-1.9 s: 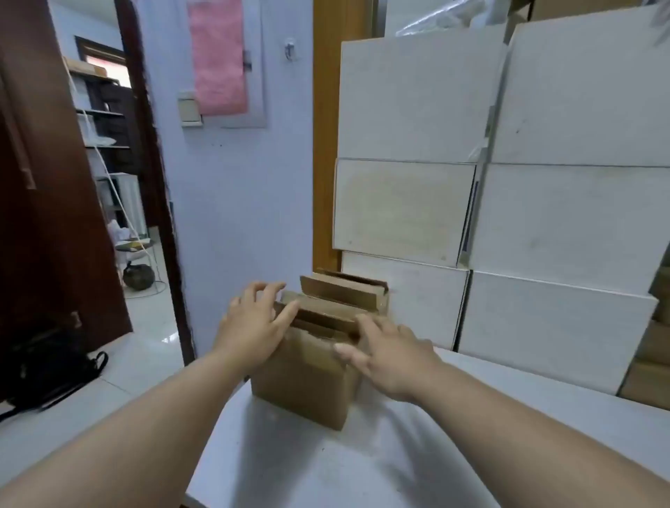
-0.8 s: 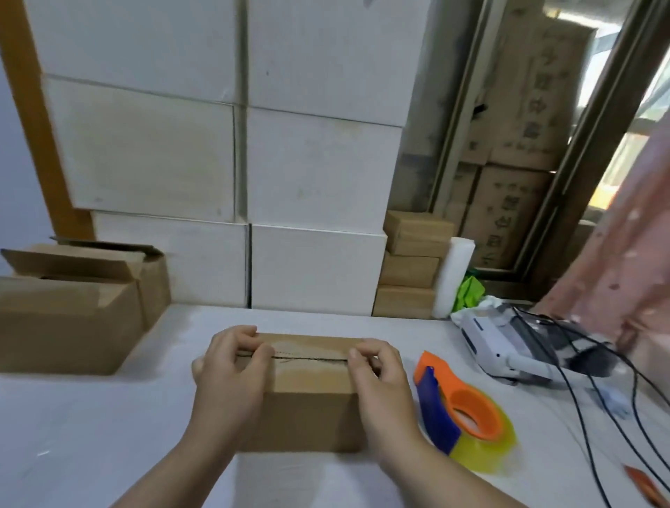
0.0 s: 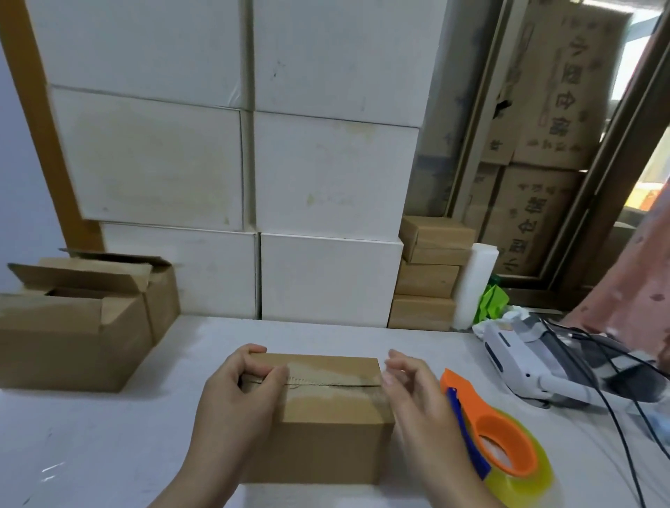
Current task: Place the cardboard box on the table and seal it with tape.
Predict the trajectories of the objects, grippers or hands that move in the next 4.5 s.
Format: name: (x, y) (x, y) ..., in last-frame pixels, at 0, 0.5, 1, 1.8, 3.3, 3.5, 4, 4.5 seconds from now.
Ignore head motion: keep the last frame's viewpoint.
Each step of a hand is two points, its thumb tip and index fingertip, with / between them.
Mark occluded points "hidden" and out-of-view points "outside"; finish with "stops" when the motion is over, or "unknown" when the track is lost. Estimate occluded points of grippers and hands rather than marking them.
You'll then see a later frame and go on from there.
blue and orange tape dispenser: (496, 442) (470, 416) (338, 331) (338, 329) (333, 329) stops
left hand: (286, 368)/(281, 377) (286, 369)/(279, 381) (284, 366)/(276, 379) (287, 261)/(313, 299) (293, 284)/(306, 302) (290, 292)/(303, 305) (268, 297)/(287, 306) (274, 292)/(293, 319)
right hand: (375, 378)/(375, 372) (445, 418)/(480, 401) (350, 282)/(343, 300) (359, 297)/(340, 310) (352, 298)/(336, 315) (349, 298)/(337, 313) (346, 294)/(335, 311) (338, 289)/(329, 310)

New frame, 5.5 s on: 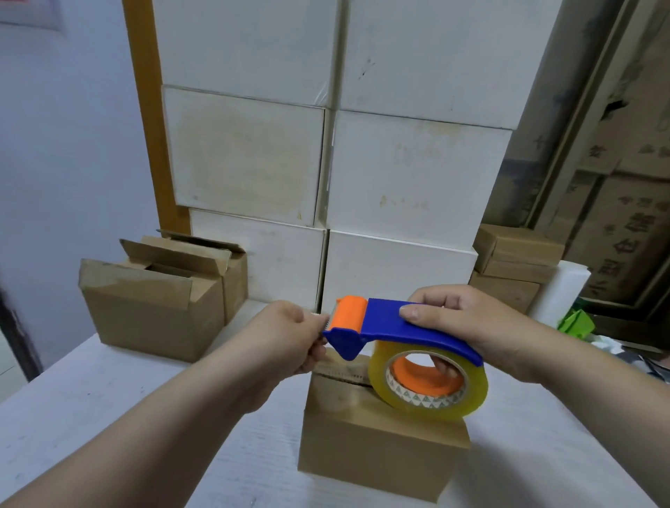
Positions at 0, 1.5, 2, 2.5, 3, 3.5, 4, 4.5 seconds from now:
blue and orange tape dispenser: (417, 356) (426, 363) (427, 363) (427, 364) (437, 361) stops
left hand: (322, 314)/(336, 339) (309, 375)/(313, 406) (305, 373)/(308, 403) (310, 371)/(316, 402) (317, 367)/(323, 398) (321, 364)/(331, 394) (322, 364)/(330, 396) (310, 382)/(330, 348)
right hand: (396, 305)/(392, 321) (404, 316)/(398, 330) (409, 319)/(402, 330) (422, 325)/(407, 335) (433, 328)/(417, 336) stops

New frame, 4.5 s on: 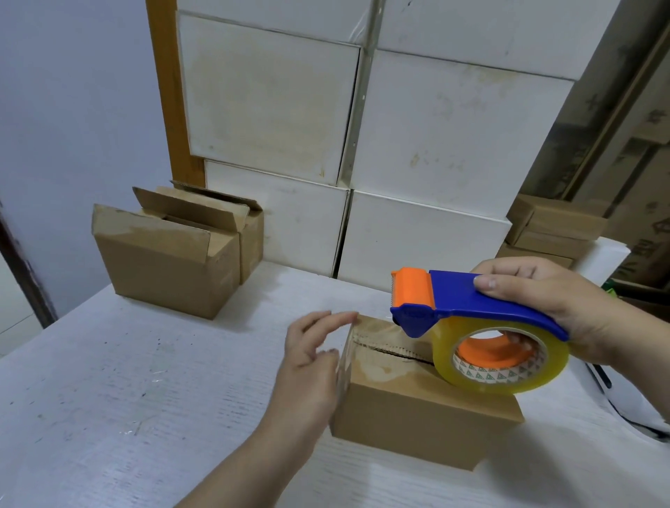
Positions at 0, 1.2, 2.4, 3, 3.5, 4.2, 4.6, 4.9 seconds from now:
blue and orange tape dispenser: (486, 328) (493, 328) (467, 282) (475, 313) (473, 317) (463, 324) stops
left hand: (335, 344)/(358, 310) (399, 392)/(397, 330) (392, 394)/(402, 335) (386, 307)/(402, 314) (343, 292)/(350, 318) (348, 326)/(350, 358) stops
right hand: (497, 289)/(459, 300) (470, 275)/(459, 293) (484, 231)/(459, 253) (491, 277)/(471, 293) (475, 268)/(459, 290) (457, 273)/(442, 293) (468, 279)/(440, 294) (454, 270)/(441, 296)

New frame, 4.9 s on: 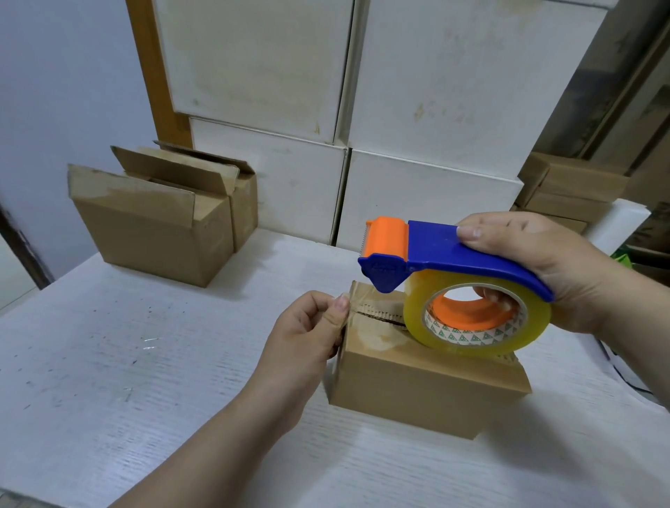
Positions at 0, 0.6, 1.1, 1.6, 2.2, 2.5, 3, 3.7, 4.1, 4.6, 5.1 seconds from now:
blue and orange tape dispenser: (463, 287) (459, 287) (462, 286) (464, 287) (486, 290) (498, 296) (503, 300) (499, 296) (497, 296) (529, 298) (591, 323)
left hand: (345, 294)/(350, 321) (347, 297)/(348, 285) (331, 290)/(338, 257) (395, 354)/(380, 286) (383, 339)/(371, 298) (385, 334)/(376, 300) (384, 333)/(386, 296) stops
right hand: (459, 226)/(443, 256) (475, 232)/(441, 256) (445, 227)/(447, 257) (464, 227)/(447, 257) (466, 229)/(448, 251) (460, 245)/(452, 258) (463, 252)/(452, 266) (442, 265)/(445, 278) (438, 267)/(443, 280) (475, 270)/(473, 290) (555, 289)/(538, 310)

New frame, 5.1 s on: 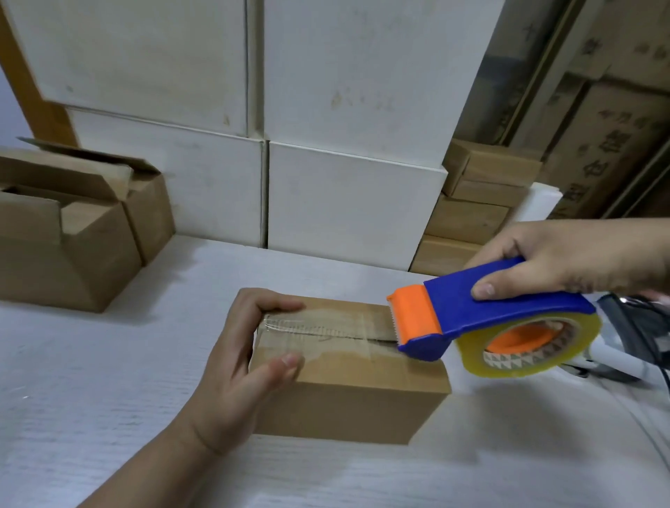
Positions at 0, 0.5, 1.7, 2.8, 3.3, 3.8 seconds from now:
small brown cardboard box: (343, 372) (352, 368) (358, 379) (365, 379) (374, 385) (371, 389)
blue and orange tape dispenser: (502, 317) (492, 329) (566, 363) (549, 368) (548, 344) (550, 350)
left hand: (294, 355)/(299, 306) (331, 365)/(325, 294) (413, 416)/(395, 288) (408, 414)/(390, 297) (418, 416)/(455, 334) (421, 414)/(457, 334)
right hand: (465, 286)/(456, 306) (461, 295)/(450, 313) (558, 331)/(509, 334) (501, 348)/(492, 354) (476, 322)/(510, 334) (460, 341)/(507, 336)

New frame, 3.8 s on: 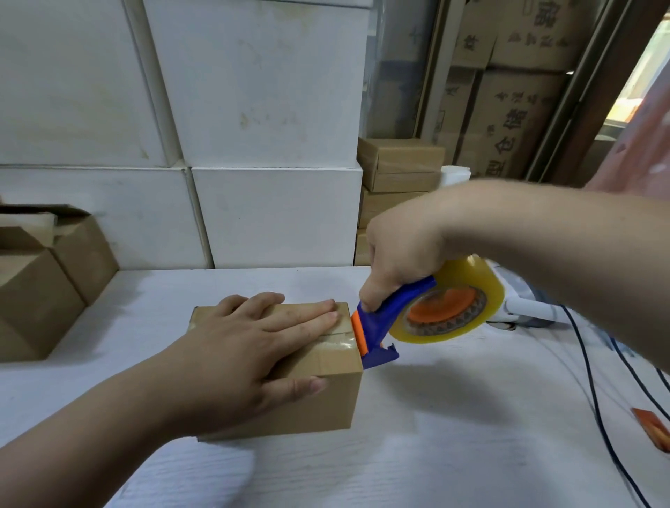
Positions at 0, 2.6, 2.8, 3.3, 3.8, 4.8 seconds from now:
blue and orange tape dispenser: (429, 307) hidden (409, 359) (406, 340) (421, 343) (424, 355)

